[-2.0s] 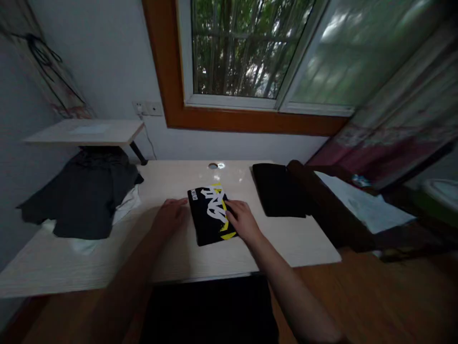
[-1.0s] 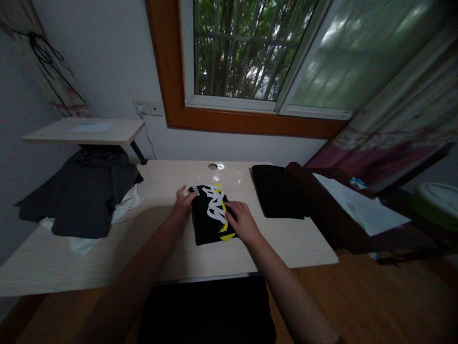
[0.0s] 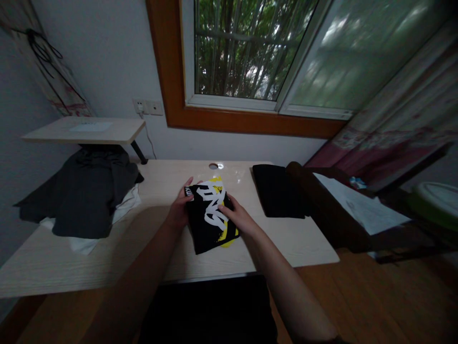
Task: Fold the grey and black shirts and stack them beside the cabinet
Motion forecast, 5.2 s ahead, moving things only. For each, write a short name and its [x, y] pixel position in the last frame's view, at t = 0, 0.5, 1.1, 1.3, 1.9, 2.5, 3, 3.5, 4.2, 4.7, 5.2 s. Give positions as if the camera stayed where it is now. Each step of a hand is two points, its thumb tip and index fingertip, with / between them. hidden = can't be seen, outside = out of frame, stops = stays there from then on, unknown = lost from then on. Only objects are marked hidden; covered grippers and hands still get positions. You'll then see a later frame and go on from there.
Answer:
folded black shirt with white and yellow print: [211, 215] [209, 215] [266, 188] [276, 185] [278, 188] stops
left hand: [195, 196]/[193, 179] [194, 194]/[191, 179] [195, 194]/[190, 181] [194, 194]/[190, 181] [195, 195]/[193, 182] [197, 197]/[196, 186] [197, 197]/[198, 187] [198, 198]/[199, 188] [198, 198]/[200, 191] [206, 203]/[207, 200] [202, 206]/[205, 202]
right hand: [220, 207]/[223, 194] [218, 207]/[217, 194] [267, 177]/[266, 169] [277, 173]/[278, 166] [281, 183]/[290, 177] [288, 183]/[290, 174] [260, 183]/[262, 175] [265, 182]/[268, 176] [227, 202]/[225, 194] [230, 202]/[226, 195] [232, 201]/[226, 196]

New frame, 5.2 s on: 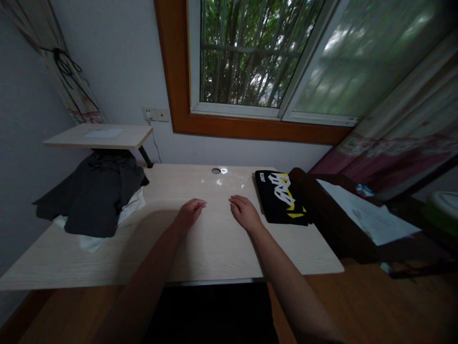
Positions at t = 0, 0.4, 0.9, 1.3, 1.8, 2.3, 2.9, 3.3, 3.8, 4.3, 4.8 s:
grey T-shirt with black lettering: [95, 194] [95, 194] [95, 194] [95, 194] [95, 194] [93, 191] [105, 193] [156, 199] [168, 203] [177, 207] [186, 210]
left hand: [204, 209]/[207, 205] [205, 211]/[211, 210] [204, 211]/[209, 210] [203, 210]/[209, 210] [180, 194]/[182, 186] [126, 190]/[115, 173] [119, 185]/[111, 180] [144, 180]/[145, 175] unknown
right hand: [233, 205]/[228, 201] [235, 205]/[229, 200] [235, 204]/[229, 200] [235, 204]/[230, 199] [236, 204]/[230, 200] [237, 203]/[230, 200] [236, 204]/[230, 200] [237, 204]/[230, 200] [235, 204]/[230, 198] [230, 208]/[226, 198] [219, 219]/[212, 215]

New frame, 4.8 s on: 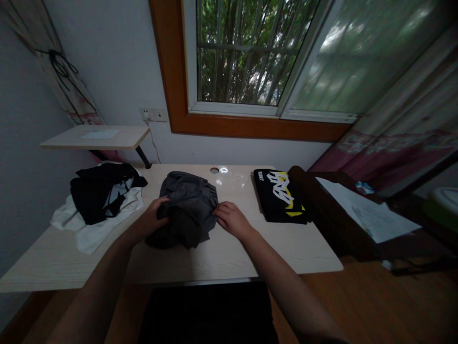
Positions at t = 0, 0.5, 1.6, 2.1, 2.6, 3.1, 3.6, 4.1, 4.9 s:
grey T-shirt with black lettering: [183, 210] [198, 216] [200, 223] [200, 224] [202, 224] [201, 225] stops
left hand: [168, 218]/[170, 201] [150, 211]/[156, 197] [189, 195]/[189, 192] [204, 186]/[203, 182] [200, 187]/[196, 178] [182, 200]/[184, 198] [174, 203]/[178, 202] stops
right hand: [217, 219]/[210, 215] [246, 202]/[241, 195] [237, 212]/[231, 212] [225, 224]/[216, 225] [233, 202]/[226, 200] [223, 213]/[217, 202] [220, 209]/[220, 206] stops

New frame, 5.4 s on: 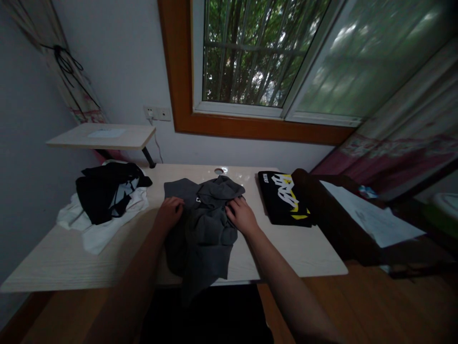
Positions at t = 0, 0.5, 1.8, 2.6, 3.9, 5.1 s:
left hand: [181, 206]/[185, 206] [181, 206]/[185, 206] [181, 207]/[185, 206] [181, 207]/[185, 206] [193, 210]/[191, 215] [181, 216]/[188, 196]
right hand: [227, 208]/[227, 208] [227, 208]/[227, 207] [228, 209]/[227, 208] [229, 211]/[228, 208] [275, 187]/[277, 185] [232, 220]/[233, 219]

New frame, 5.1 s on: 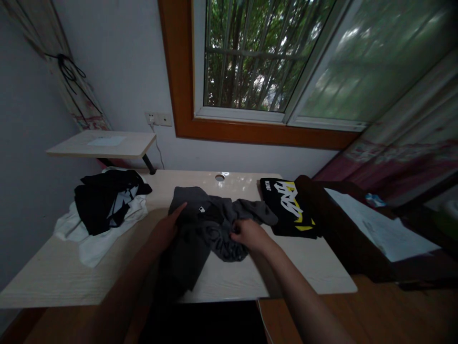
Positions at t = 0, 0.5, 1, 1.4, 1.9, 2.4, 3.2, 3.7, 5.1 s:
grey T-shirt with black lettering: [205, 231] [204, 238] [205, 256] [219, 250] [211, 248] [198, 210] [201, 205] [200, 207] [209, 244]
left hand: [180, 227]/[188, 206] [175, 213]/[178, 211] [189, 248]/[194, 222] [179, 226]/[187, 216] [168, 224]/[172, 217] [167, 188]/[168, 182] [179, 222]/[182, 209] [173, 205]/[178, 208] [176, 254]/[181, 257]
right hand: [233, 231]/[235, 231] [232, 227]/[231, 212] [224, 246]/[223, 246] [265, 205]/[258, 207] [261, 217]/[255, 220] [253, 193]/[253, 186] [218, 222]/[214, 208] [215, 214]/[214, 215] [236, 241]/[231, 244]

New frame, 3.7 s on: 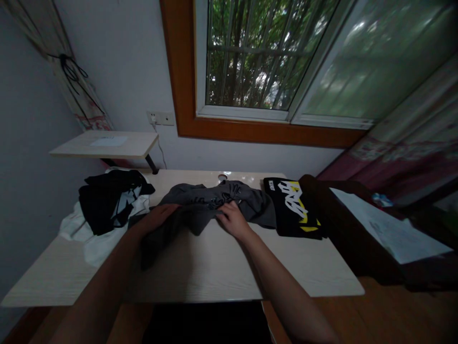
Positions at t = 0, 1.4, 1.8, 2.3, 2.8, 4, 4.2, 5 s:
grey T-shirt with black lettering: [203, 207] [213, 245] [212, 248] [210, 249] [209, 251] [211, 253] [207, 248] [209, 241]
left hand: [176, 206]/[180, 208] [179, 256]/[185, 258] [189, 228]/[194, 226] [177, 227]/[179, 220] [162, 238]/[164, 234] [183, 202]/[184, 199] [175, 196]/[175, 195] [199, 198]/[201, 188]
right hand: [218, 214]/[216, 216] [240, 242]/[235, 245] [244, 213]/[238, 212] [262, 214]/[267, 208] [287, 202]/[285, 199] [253, 207]/[251, 201] [250, 208]/[249, 206] [223, 198]/[223, 189]

